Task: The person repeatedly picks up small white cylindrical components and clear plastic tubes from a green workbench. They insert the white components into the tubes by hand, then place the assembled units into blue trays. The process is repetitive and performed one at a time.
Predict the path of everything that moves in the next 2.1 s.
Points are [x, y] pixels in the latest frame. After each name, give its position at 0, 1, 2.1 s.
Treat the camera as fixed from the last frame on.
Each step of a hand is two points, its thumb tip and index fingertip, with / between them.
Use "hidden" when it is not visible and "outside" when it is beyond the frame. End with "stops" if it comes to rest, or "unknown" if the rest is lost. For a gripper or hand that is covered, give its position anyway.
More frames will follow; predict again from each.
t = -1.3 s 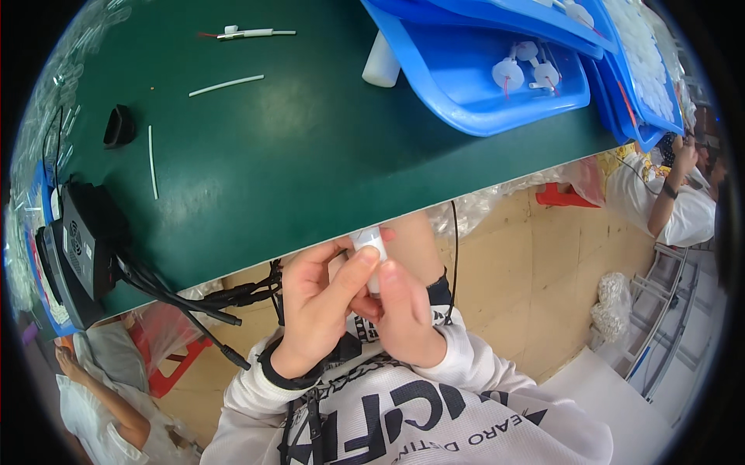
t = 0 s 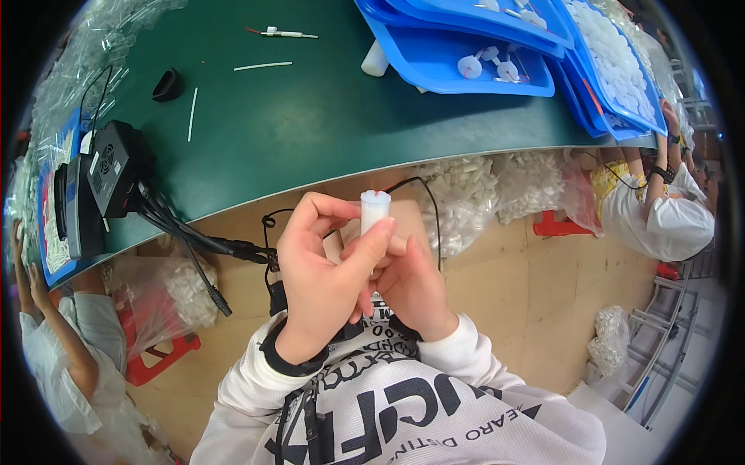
white cylindrical component: [375, 214] [396, 250] [481, 210]
left hand: [384, 227]/[360, 214] [398, 262]/[395, 231] [388, 327]/[410, 271]
right hand: [400, 230]/[348, 246] [417, 276]/[359, 287] [480, 213]/[472, 195]

